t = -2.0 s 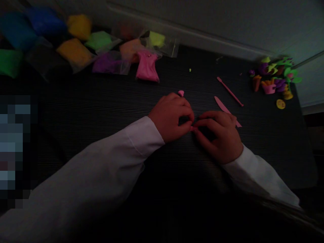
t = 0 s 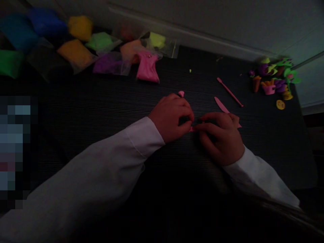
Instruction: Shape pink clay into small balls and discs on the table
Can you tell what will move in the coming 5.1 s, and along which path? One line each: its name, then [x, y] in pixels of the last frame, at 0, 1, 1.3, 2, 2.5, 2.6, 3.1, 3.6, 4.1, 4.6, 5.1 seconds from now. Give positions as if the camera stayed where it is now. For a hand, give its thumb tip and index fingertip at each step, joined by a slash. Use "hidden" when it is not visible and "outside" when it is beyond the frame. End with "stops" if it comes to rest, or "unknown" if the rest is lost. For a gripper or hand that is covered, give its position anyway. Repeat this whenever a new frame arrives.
left hand: [192, 123]/[193, 122] [192, 113]/[193, 113] [190, 95]/[182, 117] [190, 95]/[182, 116] [190, 96]/[185, 116] stops
right hand: [202, 133]/[196, 129] [206, 126]/[205, 121] [208, 124]/[206, 119] [209, 133]/[204, 122] [214, 132]/[207, 121] [213, 132]/[206, 122] [210, 135]/[204, 123] [209, 136]/[203, 123] [209, 135]/[203, 123] [212, 135]/[205, 122] [207, 137]/[202, 122]

